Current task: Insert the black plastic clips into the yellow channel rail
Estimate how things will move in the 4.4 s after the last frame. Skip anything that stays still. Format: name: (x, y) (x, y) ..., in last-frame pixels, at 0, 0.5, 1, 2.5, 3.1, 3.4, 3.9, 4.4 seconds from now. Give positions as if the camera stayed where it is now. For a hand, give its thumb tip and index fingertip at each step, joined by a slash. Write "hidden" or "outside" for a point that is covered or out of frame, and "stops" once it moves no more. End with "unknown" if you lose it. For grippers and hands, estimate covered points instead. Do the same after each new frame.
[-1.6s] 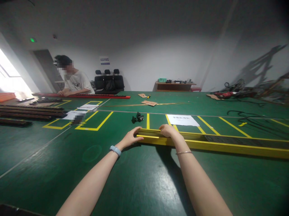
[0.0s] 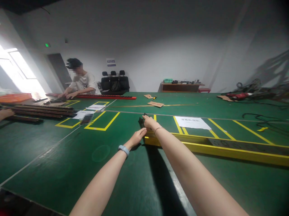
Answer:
black plastic clip: (149, 121) (150, 122) (151, 122) (141, 135) (142, 136) (142, 136) (142, 136) (145, 134)
left hand: (147, 130)/(150, 129) (147, 130)/(151, 130) (146, 130)/(150, 130) (141, 130)/(141, 132) (143, 131)/(143, 133) stops
right hand: (145, 124)/(143, 117) (150, 125)/(152, 120) (150, 123)/(151, 121) (167, 132)/(166, 134) stops

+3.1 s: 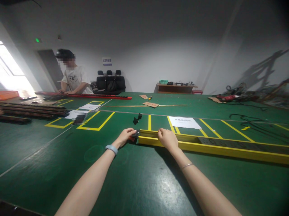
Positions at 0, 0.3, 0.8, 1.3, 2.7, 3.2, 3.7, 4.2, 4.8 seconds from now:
black plastic clip: (135, 136) (136, 135) (136, 135) (139, 133) (165, 134) (182, 136) hidden hidden hidden
black plastic clip: (135, 121) (135, 121) (135, 121) (135, 121) (135, 121) (135, 121) (135, 121) (133, 122) (130, 123)
left hand: (136, 131)/(137, 132) (136, 131)/(137, 133) (138, 130)/(136, 134) (137, 129)/(137, 133) (145, 137)/(144, 129) (144, 137)/(144, 129) (141, 131)/(144, 129) (134, 127)/(137, 130) (132, 124)/(132, 123)
right hand: (160, 131)/(160, 134) (160, 131)/(160, 134) (160, 131)/(160, 134) (160, 131)/(160, 134) (163, 136)/(161, 128) (188, 137)/(179, 134) (165, 129)/(161, 127) (132, 122)/(133, 119) (132, 124)/(132, 123)

